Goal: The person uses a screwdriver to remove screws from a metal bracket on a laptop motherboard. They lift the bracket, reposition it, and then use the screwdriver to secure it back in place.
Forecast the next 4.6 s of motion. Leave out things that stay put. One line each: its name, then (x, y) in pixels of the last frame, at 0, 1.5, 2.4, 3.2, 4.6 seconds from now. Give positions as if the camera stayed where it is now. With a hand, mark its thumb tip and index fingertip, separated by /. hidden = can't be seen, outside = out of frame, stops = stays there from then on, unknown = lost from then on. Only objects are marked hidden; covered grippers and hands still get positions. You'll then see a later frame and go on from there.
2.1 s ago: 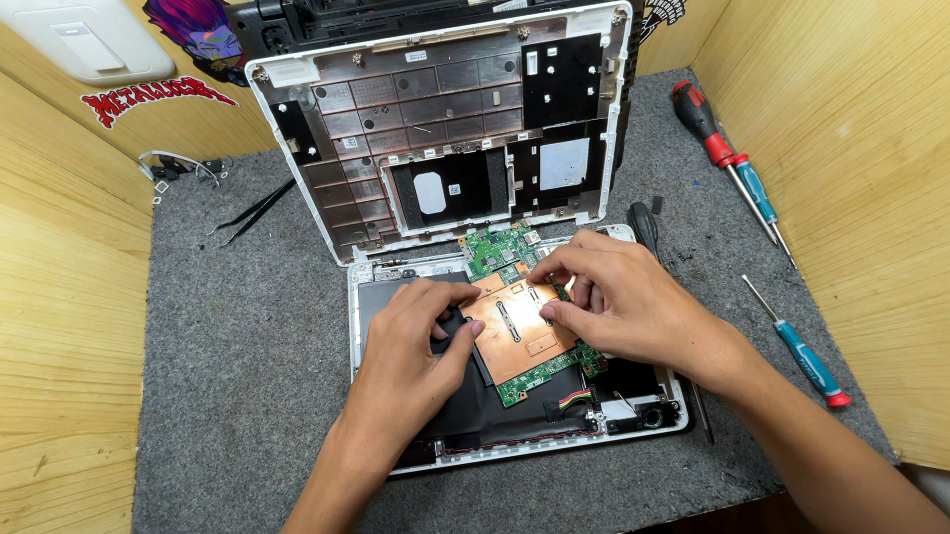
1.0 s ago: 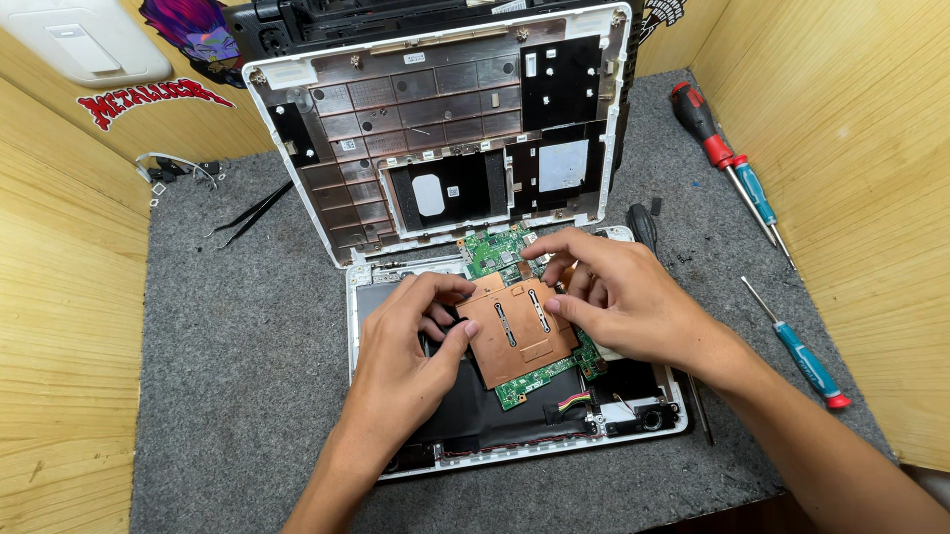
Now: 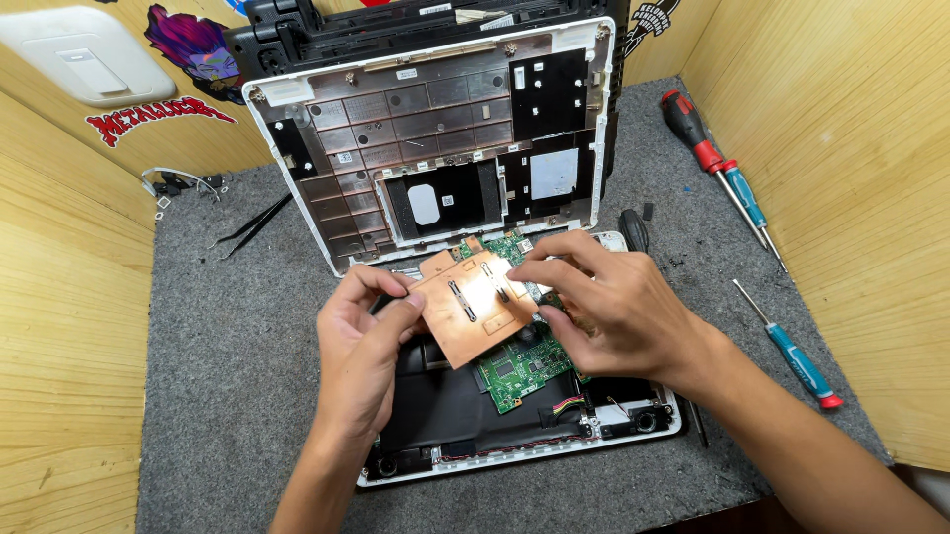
copper heat-sink plate: (472, 306) (526, 343) stops
left hand: (418, 294)/(399, 294) (536, 419)/(510, 303) (529, 404)/(514, 310) (523, 412)/(514, 313) (517, 412)/(507, 315)
right hand: (551, 300)/(518, 276) (546, 378)/(508, 305) (545, 388)/(499, 297) (546, 392)/(497, 304) (541, 392)/(499, 315)

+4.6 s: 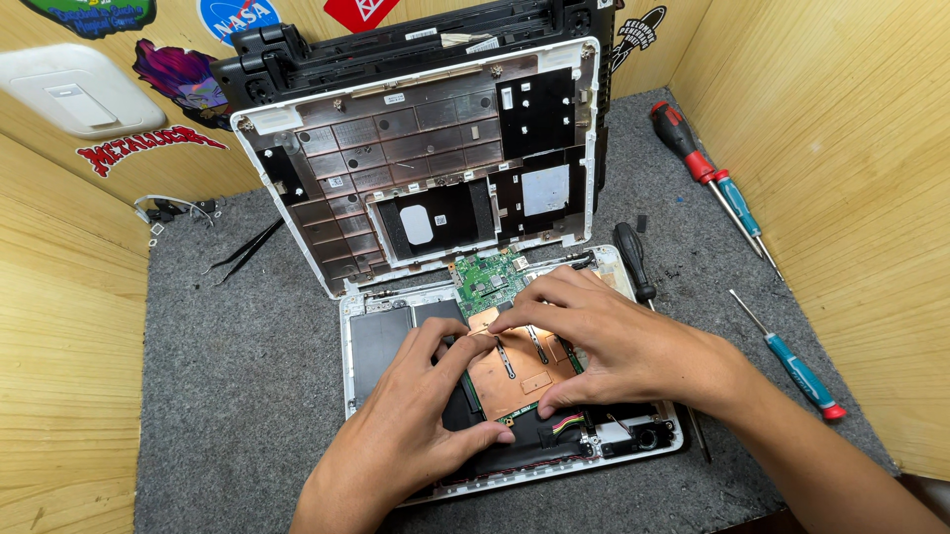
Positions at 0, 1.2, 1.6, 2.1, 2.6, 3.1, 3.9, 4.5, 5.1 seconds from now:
left hand: (514, 436)/(501, 337) (520, 445)/(509, 333) (519, 444)/(505, 337) (518, 441)/(501, 333) (519, 439)/(501, 319) (520, 435)/(505, 322) (514, 438)/(494, 354) (513, 441)/(493, 354) (517, 444)/(498, 336)
right hand: (537, 416)/(493, 336) (537, 415)/(485, 318) (536, 416)/(484, 313) (532, 418)/(488, 298) (533, 418)/(485, 296) (533, 419)/(485, 298) (534, 417)/(490, 301) (532, 418)/(488, 300) (544, 429)/(491, 289)

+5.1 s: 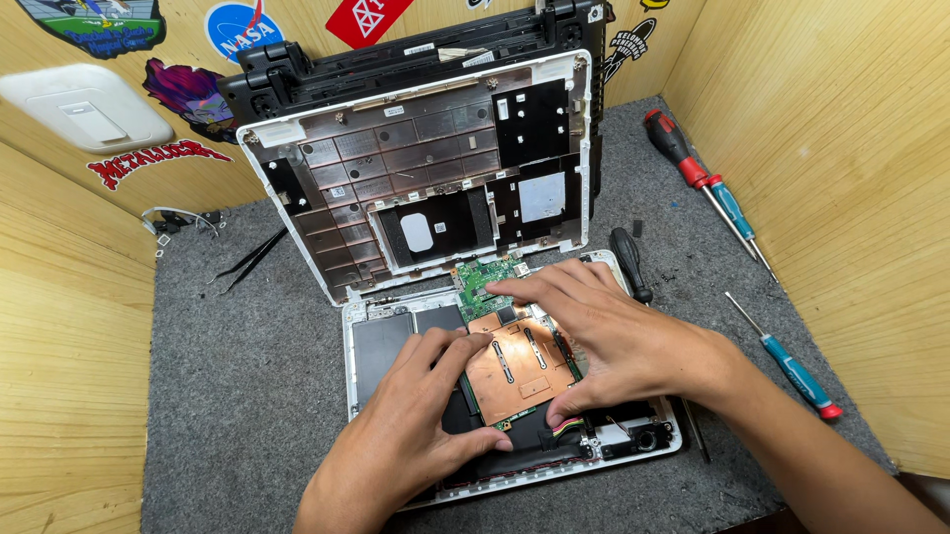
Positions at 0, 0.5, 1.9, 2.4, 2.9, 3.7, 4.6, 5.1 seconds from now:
long black-handled screwdriver: (635, 280) (635, 280) (648, 286) (647, 281) (523, 267) (490, 252) (476, 271) (478, 273)
left hand: (517, 445)/(498, 339) (517, 443)/(498, 348) (501, 400)/(495, 336) (532, 387)/(531, 374) (538, 347)/(532, 338) (503, 336)/(504, 320) (492, 339)/(494, 345) (479, 345)/(477, 347)
right hand: (544, 430)/(491, 294) (541, 426)/(497, 301) (653, 290)/(659, 270) (632, 276)/(640, 202) (500, 262)/(510, 216) (465, 249)/(476, 204) (453, 271)/(462, 219) (461, 281)/(459, 233)

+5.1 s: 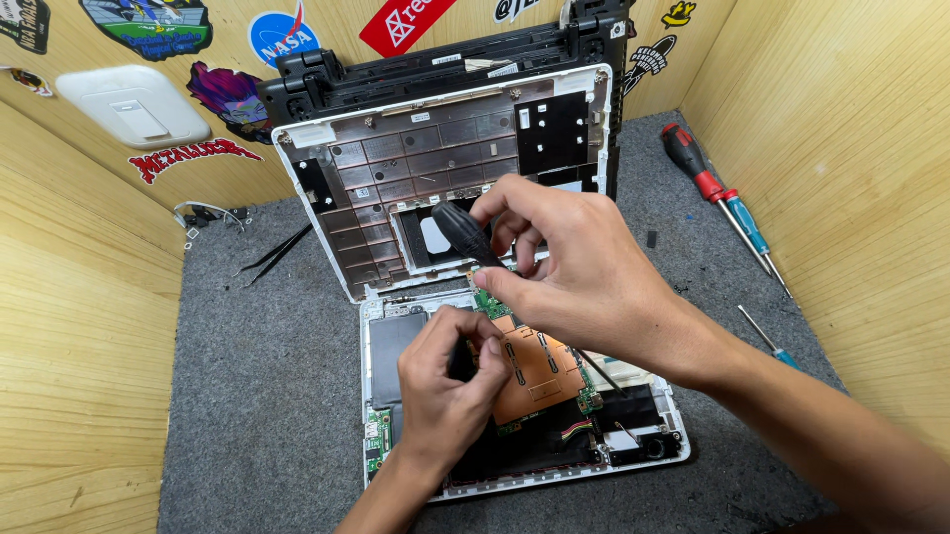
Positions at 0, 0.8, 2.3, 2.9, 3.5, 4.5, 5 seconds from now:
long black-handled screwdriver: (497, 271) (487, 273) (575, 168) (571, 174) (575, 169) (583, 167) (522, 214)
tiny screw: hidden hidden (470, 310) (472, 308) (486, 319) (491, 323) (504, 351)
left hand: (493, 343)/(491, 345) (510, 335)/(511, 343) (461, 303)/(470, 325) (464, 305)/(472, 327) (478, 312)/(487, 328) (470, 312)/(485, 305) (484, 322)/(499, 322)
right hand: (480, 279)/(479, 233) (470, 282)/(474, 231) (577, 132)/(627, 72) (573, 139)/(625, 78) (563, 135)/(640, 79) (567, 131)/(648, 69) (502, 204)/(538, 148)

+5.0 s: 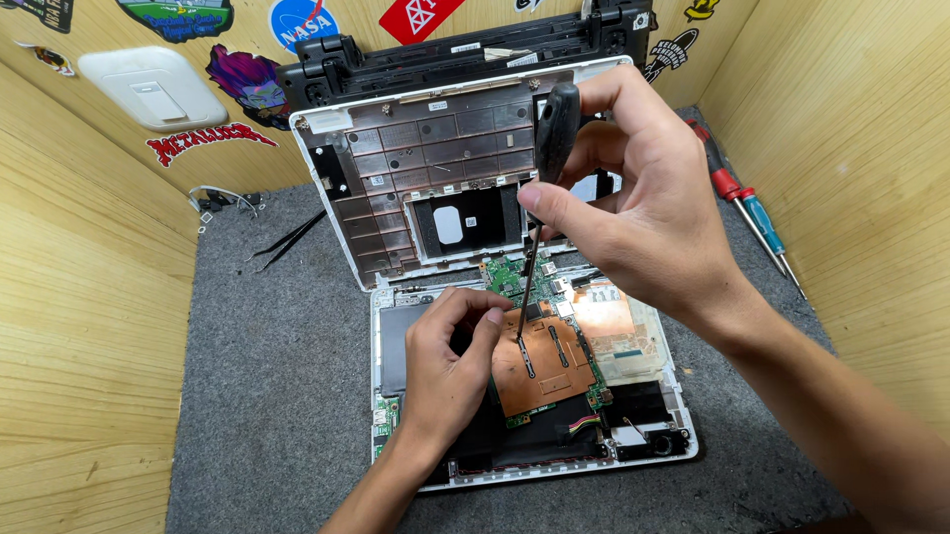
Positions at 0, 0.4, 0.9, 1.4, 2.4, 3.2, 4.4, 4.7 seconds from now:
long black-handled screwdriver: (540, 203) (534, 210) (520, 225) (527, 231) (507, 265) (526, 262) stops
left hand: (496, 312)/(511, 313) (495, 313)/(510, 316) (448, 257)/(428, 192) (538, 141)/(557, 134) (520, 189)/(517, 142) (557, 175)/(540, 150) (564, 186)/(542, 162) (561, 189)/(538, 163)
right hand: (520, 193)/(560, 136) (518, 203)/(546, 147) (481, 228)/(506, 217) (519, 247)/(482, 228) (502, 286)/(497, 269) (525, 285)/(517, 288) (496, 295)/(510, 264) (512, 295)/(507, 279)

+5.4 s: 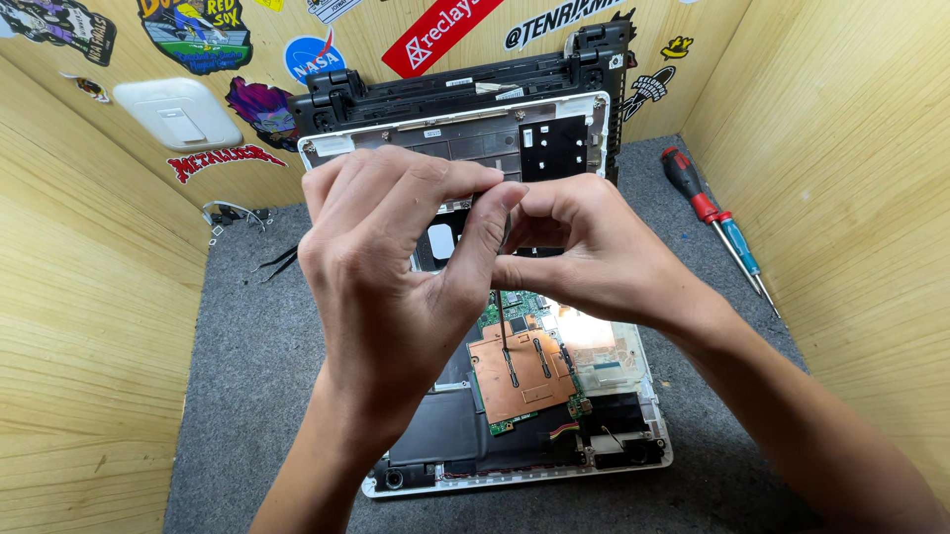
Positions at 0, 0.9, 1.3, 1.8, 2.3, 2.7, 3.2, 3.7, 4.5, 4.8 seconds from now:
long black-handled screwdriver: (499, 288) (498, 306) (491, 268) (492, 267) (527, 224) (570, 160) (576, 152) (566, 165) (612, 143) (770, 61)
tiny screw: hidden hidden hidden hidden hidden hidden (526, 223) (531, 224) (538, 225) (500, 195)
left hand: (505, 180)/(499, 191) (520, 199)/(555, 177) (494, 196)/(500, 161) (505, 198)/(498, 167) (450, 147)/(507, 144) (511, 247)/(541, 216) (522, 227)/(525, 231) (498, 246)/(510, 253) (532, 232)/(527, 247) (492, 192)/(491, 198)
right hand: (485, 266)/(512, 268) (479, 268)/(523, 267) (479, 290)/(525, 276) (477, 287)/(494, 265) (496, 242)/(488, 188) (562, 139)/(552, 103) (571, 125)/(570, 93) (543, 148)/(553, 118) (585, 122)/(610, 103) outside

